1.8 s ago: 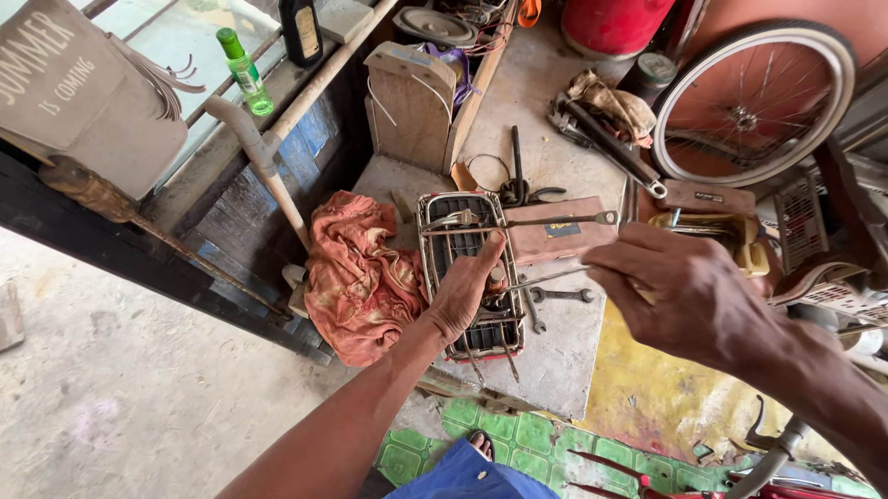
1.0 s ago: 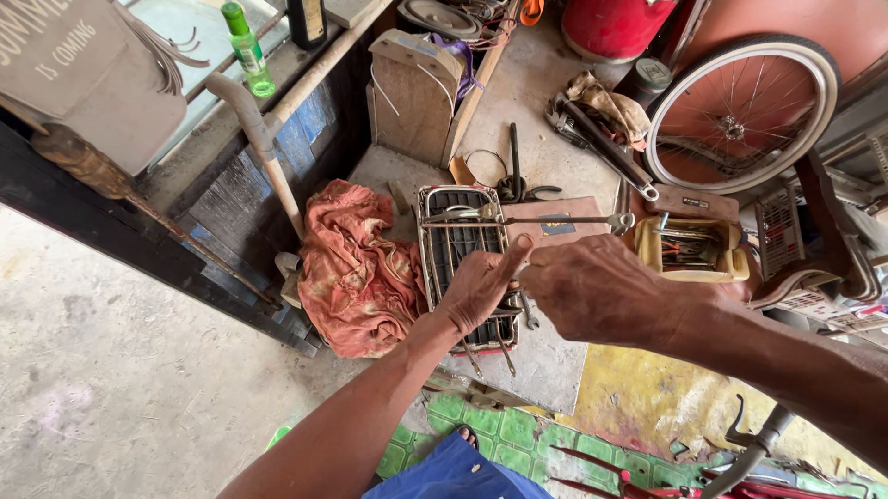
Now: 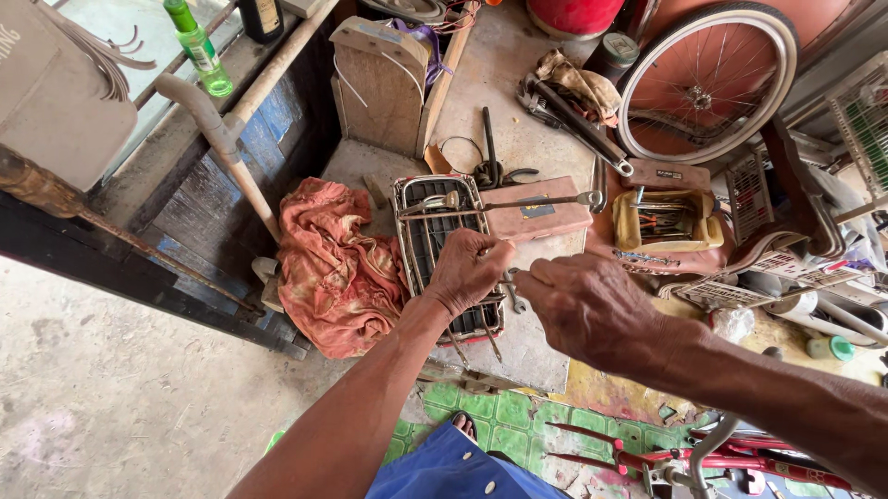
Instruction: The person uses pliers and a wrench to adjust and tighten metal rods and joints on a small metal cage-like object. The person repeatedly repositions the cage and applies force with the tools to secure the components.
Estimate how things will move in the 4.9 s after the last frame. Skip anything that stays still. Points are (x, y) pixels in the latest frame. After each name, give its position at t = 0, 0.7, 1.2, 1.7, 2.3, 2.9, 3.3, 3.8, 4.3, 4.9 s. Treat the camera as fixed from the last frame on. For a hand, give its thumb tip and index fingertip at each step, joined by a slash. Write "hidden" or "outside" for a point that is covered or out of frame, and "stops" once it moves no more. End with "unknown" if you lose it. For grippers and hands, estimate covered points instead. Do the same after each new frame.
locking pliers with black and orange grip: hidden hidden hidden (502, 295) (472, 320) (484, 379) (546, 338) (570, 339) (535, 340) (528, 342)
shiny silver combination wrench: (511, 276) (544, 271) (543, 292) (537, 289) (528, 285) stops
left hand: (504, 246)/(483, 274) (497, 234)/(474, 269) (507, 233)/(483, 273) (510, 225)/(485, 266) (467, 212)/(452, 250) (524, 291)/(508, 319) (634, 445)/(605, 406) (453, 307)/(448, 292) (456, 311)/(467, 307) (473, 313)/(485, 304)
right hand: (549, 285)/(544, 300) (580, 280)/(559, 280) (540, 298)/(534, 307) (492, 305)/(495, 278) (502, 348)/(500, 351) (521, 337)/(472, 350) (580, 328)/(544, 333) (568, 339)/(533, 346) (530, 339)/(510, 351) (514, 340)/(509, 349)

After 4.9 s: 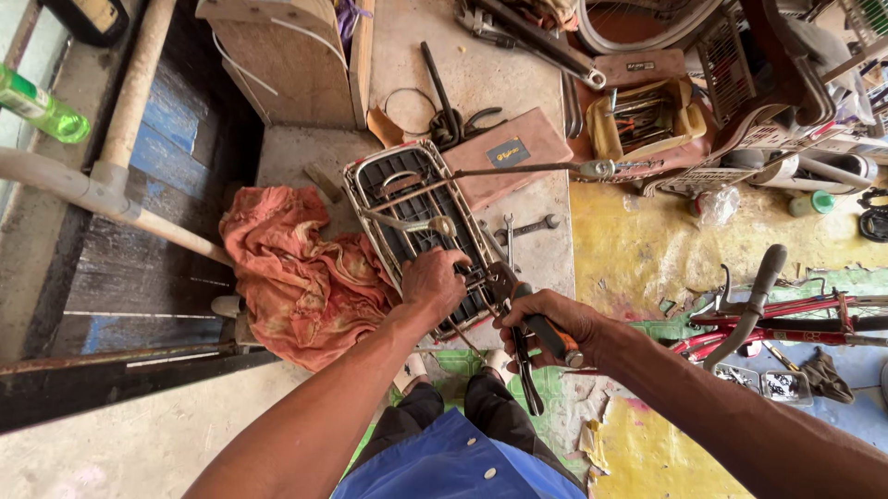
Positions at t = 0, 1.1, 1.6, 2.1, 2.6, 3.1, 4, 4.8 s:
locking pliers with black and orange grip: (522, 313) (512, 314) (508, 311) (509, 312) (504, 318) (511, 322) (557, 268) (546, 292)
left hand: (456, 286)/(467, 272) (472, 291)/(475, 282) (469, 296)/(475, 282) (497, 294)/(500, 351) (563, 339)/(546, 357) (572, 352)/(553, 369) (555, 312)/(553, 333) (525, 345)/(527, 377)
right hand: (507, 317)/(503, 325) (495, 311)/(495, 324) (489, 308)/(490, 319) (491, 296)/(490, 313) (484, 321)/(488, 331) (487, 322)/(493, 331) (535, 274)/(529, 282) (538, 288)/(525, 300)

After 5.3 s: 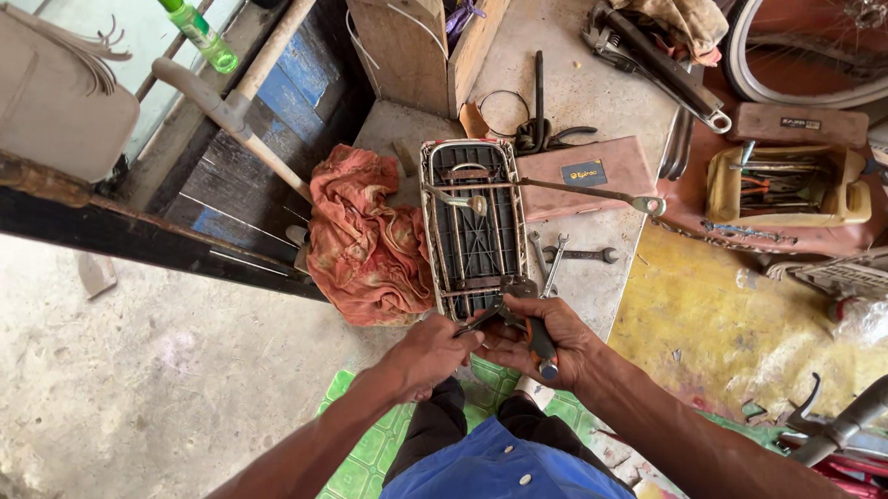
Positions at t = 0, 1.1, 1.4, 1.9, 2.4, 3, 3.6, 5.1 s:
locking pliers with black and orange grip: (524, 319) (511, 317) (509, 319) (507, 318) (507, 314) (505, 315) (504, 327) (472, 322)
left hand: (480, 336)/(461, 363) (483, 331)/(455, 360) (484, 331)/(456, 360) (489, 329)/(461, 358) (517, 312)/(460, 367) (537, 351)/(462, 356) (500, 328)/(496, 363) (474, 358)/(461, 344)
right hand: (508, 296)/(489, 310) (496, 289)/(477, 310) (494, 289)/(479, 310) (491, 289)/(481, 310) (494, 286)/(485, 303) (489, 294)/(483, 312) (494, 293)/(485, 310) (555, 266)/(563, 265)

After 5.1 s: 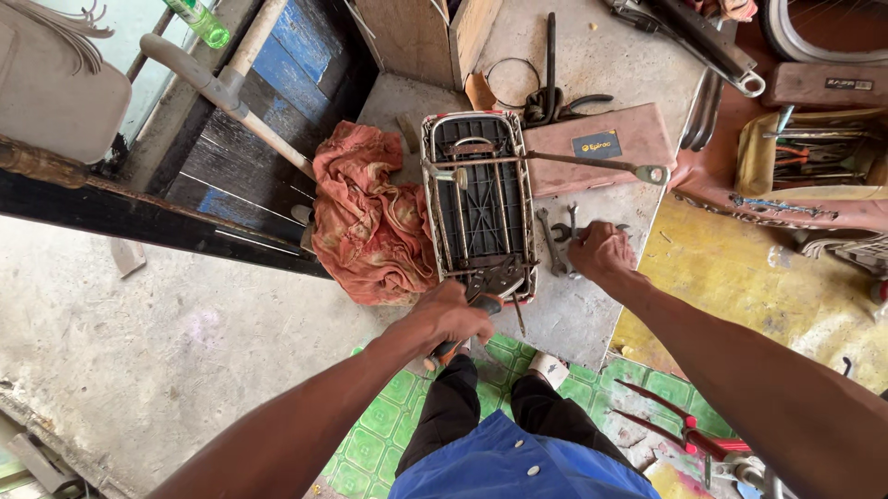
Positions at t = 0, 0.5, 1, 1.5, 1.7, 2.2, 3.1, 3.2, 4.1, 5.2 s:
locking pliers with black and orange grip: (479, 299) (476, 277) (477, 285) (599, 248) (611, 229) (619, 138) stops
dull grey open-end wrench: (549, 241) (549, 241) (565, 255) hidden hidden hidden (543, 253) (537, 249) (523, 263) (514, 259)
left hand: (482, 336)/(470, 322) (490, 315)/(460, 299) (487, 320)/(459, 305) (613, 286)/(584, 259) (636, 259)/(607, 238) (489, 258)/(477, 245) (504, 267)/(500, 261) (499, 267)/(493, 263) (493, 268)/(490, 264) (488, 268)/(485, 265)
right hand: (570, 242)/(579, 241) (548, 255)/(563, 256) (566, 272)/(565, 275) (610, 233)/(611, 262) (613, 204)/(620, 223) (614, 132)/(614, 144) (551, 258)/(557, 259) (542, 254)/(548, 256) (531, 266)/(535, 267) (525, 251)/(519, 254)

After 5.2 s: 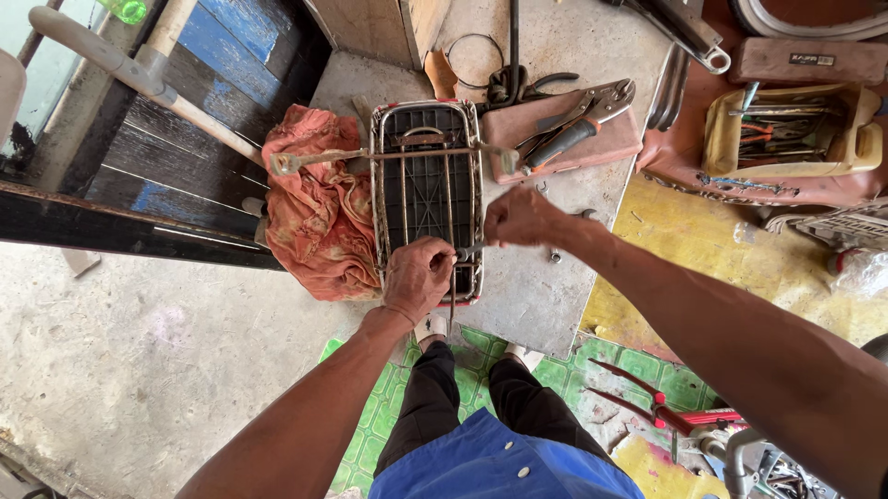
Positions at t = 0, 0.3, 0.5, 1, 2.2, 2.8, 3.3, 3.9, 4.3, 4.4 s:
locking pliers with black and orange grip: (579, 122) (579, 122) (579, 122) (579, 122) (579, 114) (618, 162) (527, 247) (480, 297) stops
dull grey open-end wrench: (479, 247) (476, 253) (473, 245) (479, 251) (532, 249) stops
left hand: (454, 256)/(451, 253) (452, 259)/(449, 255) (449, 261)/(451, 257) (451, 258)/(451, 254) (468, 247)/(459, 230) (521, 256)/(512, 266) (489, 254)/(518, 304) (447, 295)/(444, 348) (459, 308)/(465, 364) (466, 307)/(474, 362)
right hand: (491, 237)/(485, 240) (488, 247)/(489, 248) (485, 234)/(485, 233) (496, 246)/(497, 249) (543, 129)/(547, 141) (606, 169)/(615, 171) (514, 267)/(522, 277) (488, 278)/(471, 297) (468, 286)/(467, 300) (461, 282)/(463, 299)

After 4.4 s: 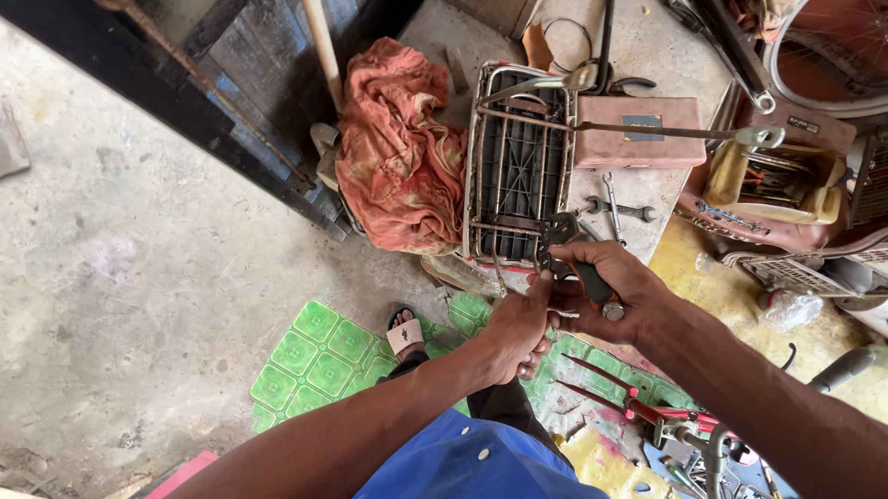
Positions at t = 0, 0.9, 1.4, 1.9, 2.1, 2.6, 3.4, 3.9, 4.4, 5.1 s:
locking pliers with black and orange grip: (572, 265) (573, 260) (573, 256) (571, 275) (575, 272) (609, 282) (594, 279) (586, 276) (583, 267) (584, 267)
left hand: (546, 274)/(546, 328) (557, 267)/(571, 325) (574, 265)/(590, 313) (575, 248)/(592, 300) (583, 241)/(600, 297) (584, 266)/(585, 299) (532, 271)/(530, 310) (532, 268)/(516, 313) (532, 259)/(518, 304) (537, 259)/(527, 305)
right hand: (554, 248)/(553, 264) (552, 239)/(562, 267) (552, 245)/(563, 263) (548, 251)/(559, 264) (561, 242)/(568, 265) (586, 265)/(584, 282) (573, 272)/(563, 276) (556, 262)/(548, 269) (553, 249)/(546, 262) (552, 247)/(550, 261)

